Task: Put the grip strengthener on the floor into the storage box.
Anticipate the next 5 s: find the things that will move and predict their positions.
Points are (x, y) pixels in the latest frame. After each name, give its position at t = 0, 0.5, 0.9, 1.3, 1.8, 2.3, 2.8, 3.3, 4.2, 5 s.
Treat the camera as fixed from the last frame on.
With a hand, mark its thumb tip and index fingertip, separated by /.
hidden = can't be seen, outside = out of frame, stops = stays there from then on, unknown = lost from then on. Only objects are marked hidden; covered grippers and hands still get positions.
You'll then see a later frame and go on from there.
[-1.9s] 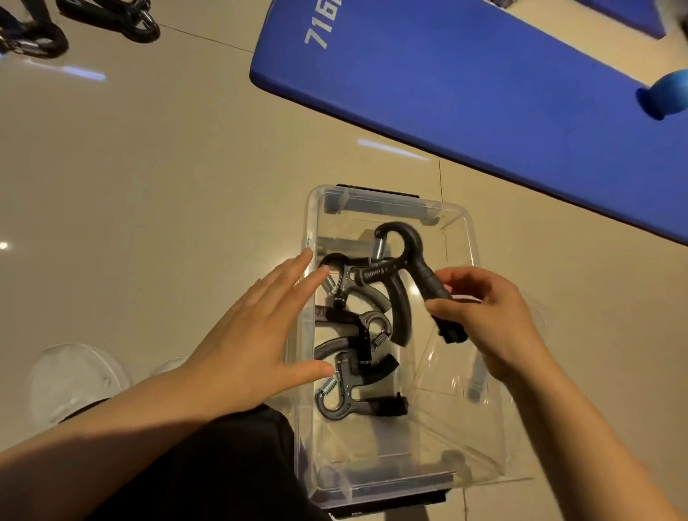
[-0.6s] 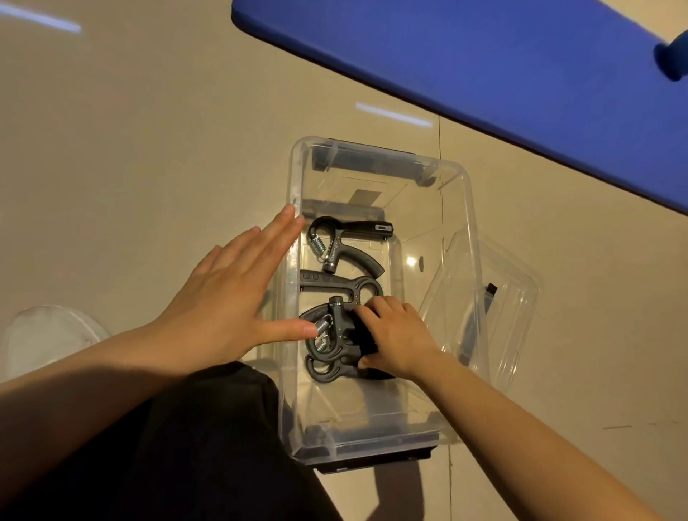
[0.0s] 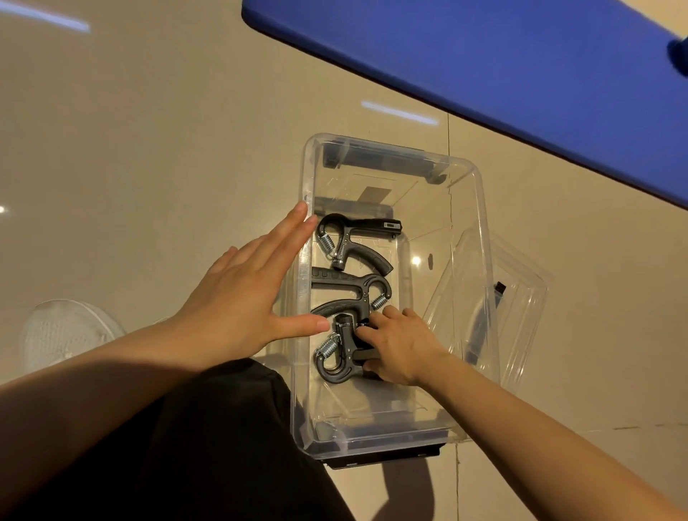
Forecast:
left hand: (331, 331)/(315, 211) (299, 269)/(320, 172) unknown
right hand: (360, 359)/(355, 326) (421, 318)/(389, 293) (509, 333)/(481, 255) unknown

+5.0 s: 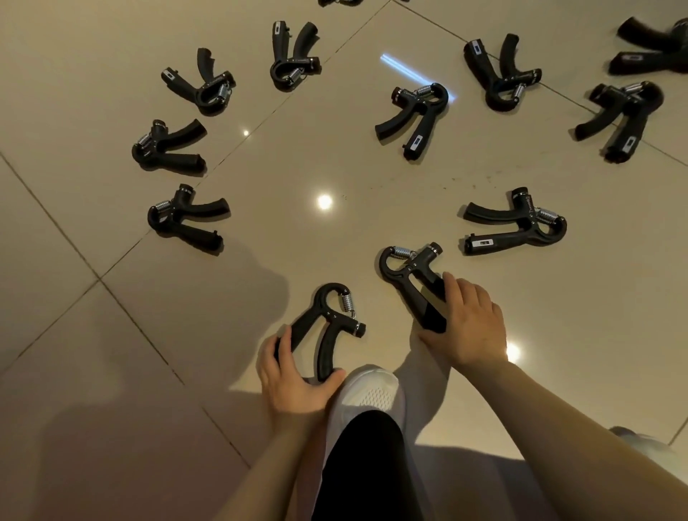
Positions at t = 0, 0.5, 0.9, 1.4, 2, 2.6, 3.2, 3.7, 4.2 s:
dark gray grip strengthener: (414, 279) (462, 413) outside hidden hidden hidden outside outside outside
dark gray grip strengthener: (328, 324) (313, 378) outside hidden hidden hidden hidden hidden hidden
left hand: (344, 367)/(291, 329) (327, 412)/(301, 363) outside unknown
right hand: (418, 328)/(444, 277) (457, 448)/(484, 378) outside unknown

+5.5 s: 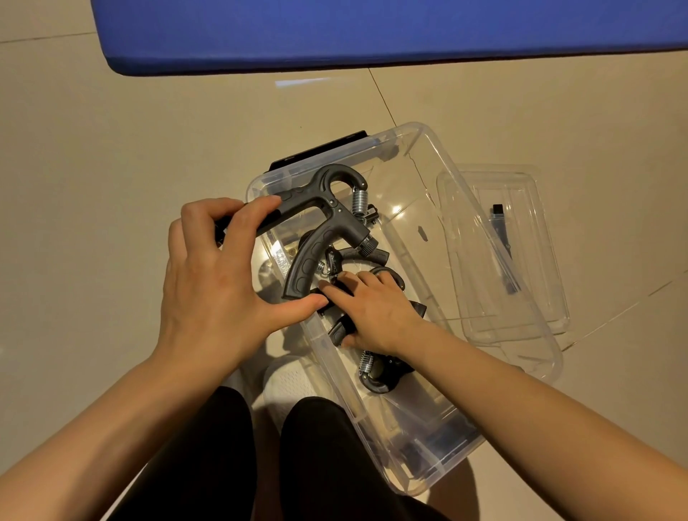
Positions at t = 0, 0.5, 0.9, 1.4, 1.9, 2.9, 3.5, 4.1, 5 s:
dark gray grip strengthener: (365, 309) (361, 315) (356, 307) (357, 293) stops
dark gray grip strengthener: (320, 215) (329, 212) (326, 204) (298, 200) (331, 195) (360, 285) (332, 243) (331, 240) (337, 240)
left hand: (322, 301)/(274, 199) (323, 299)/(274, 202) (324, 297)/(271, 202) (330, 292)/(262, 197) (354, 318)/(305, 203) (331, 311)/(295, 209) (328, 302)/(295, 208) (324, 296)/(310, 234) (324, 298)/(310, 237)
right hand: (342, 335)/(320, 278) (353, 311)/(316, 271) (355, 324)/(319, 282) (316, 256)/(308, 253) (362, 265)/(360, 249) (389, 318)/(373, 254) (383, 259)/(349, 215) (374, 269)/(353, 215) (412, 282)/(390, 257)

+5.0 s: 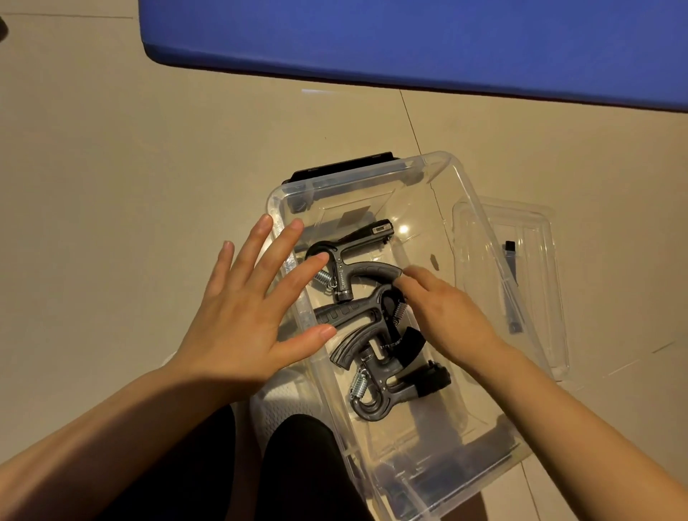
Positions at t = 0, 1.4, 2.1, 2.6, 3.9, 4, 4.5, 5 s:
right hand: (417, 310)/(398, 281) (418, 366)/(401, 345) unknown

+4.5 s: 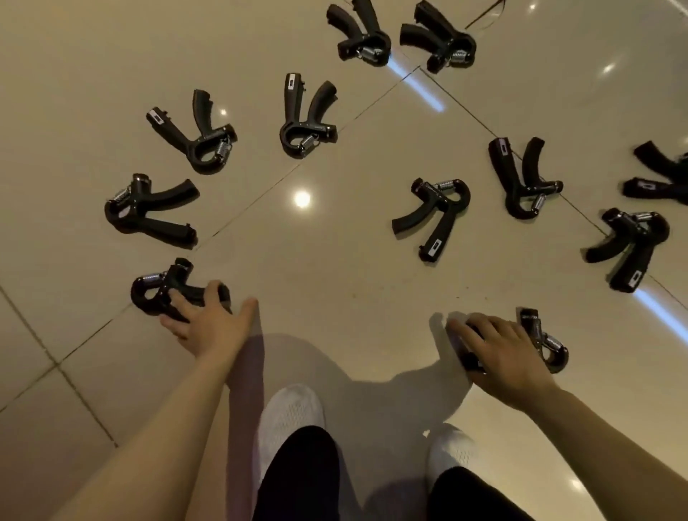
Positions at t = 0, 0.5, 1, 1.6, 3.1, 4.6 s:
dark gray grip strengthener: (521, 344) (440, 321) (439, 323) (464, 366) hidden hidden
dark gray grip strengthener: (177, 293) (328, 284) (329, 287) (358, 343) hidden hidden
left hand: (253, 297)/(218, 282) (323, 349)/(330, 320) (344, 330)/(299, 289) (356, 390)/(353, 346) unknown
right hand: (472, 385)/(457, 327) (401, 378)/(386, 326) (398, 375)/(383, 316) (439, 424)/(428, 365) unknown

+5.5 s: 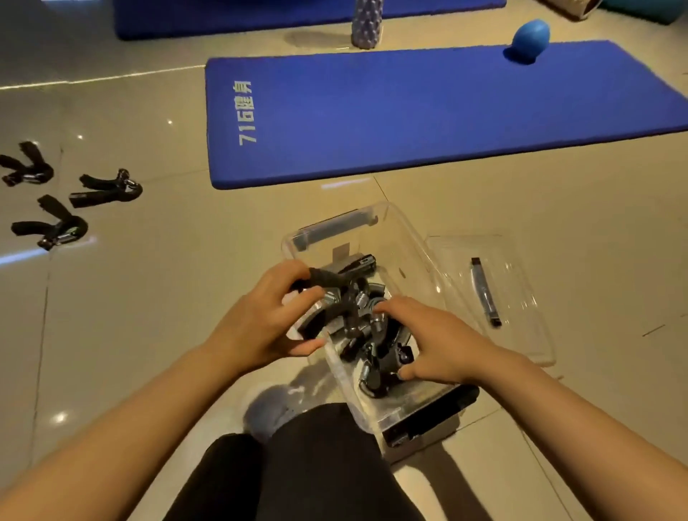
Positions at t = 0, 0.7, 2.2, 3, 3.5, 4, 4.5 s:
dark gray grip strengthener: (387, 338) (379, 360) (380, 364) (344, 331) stops
dark gray grip strengthener: (335, 295) (321, 315) (330, 302) (310, 291) (354, 246) (344, 283) (340, 284)
left hand: (321, 338)/(320, 292) (309, 365)/(288, 318) (329, 351)/(300, 300) (326, 353)/(290, 288) (345, 354)/(321, 286) (344, 369)/(323, 288) (341, 373)/(322, 291)
right hand: (392, 372)/(368, 302) (406, 364)/(382, 336) (394, 351)/(373, 348) (332, 305)/(332, 294) (357, 252)/(360, 238) (362, 308)/(350, 285) (373, 289)/(348, 257)

